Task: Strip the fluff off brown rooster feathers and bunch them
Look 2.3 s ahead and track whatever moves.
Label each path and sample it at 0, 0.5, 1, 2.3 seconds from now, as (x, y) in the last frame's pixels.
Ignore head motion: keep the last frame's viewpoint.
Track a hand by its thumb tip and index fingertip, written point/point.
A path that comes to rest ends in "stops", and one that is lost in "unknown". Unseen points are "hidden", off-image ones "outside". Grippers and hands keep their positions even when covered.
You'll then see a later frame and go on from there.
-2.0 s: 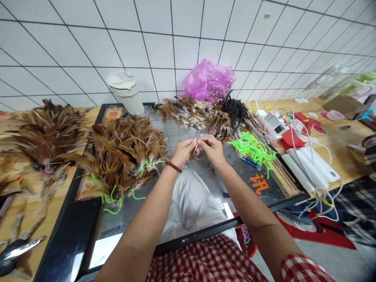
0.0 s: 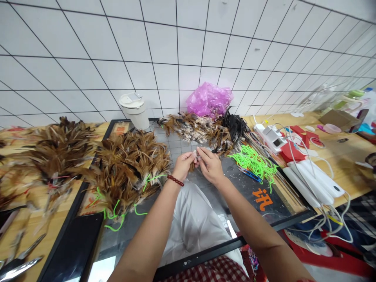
small brown rooster feather: (194, 163) (195, 169) (209, 162) (201, 161)
left hand: (198, 153)/(196, 160) (203, 159)/(202, 164) (195, 152)/(195, 155) (205, 158)/(203, 163)
right hand: (200, 158)/(196, 148) (201, 157)/(197, 158) (219, 146)/(218, 151) (202, 153)/(201, 158)

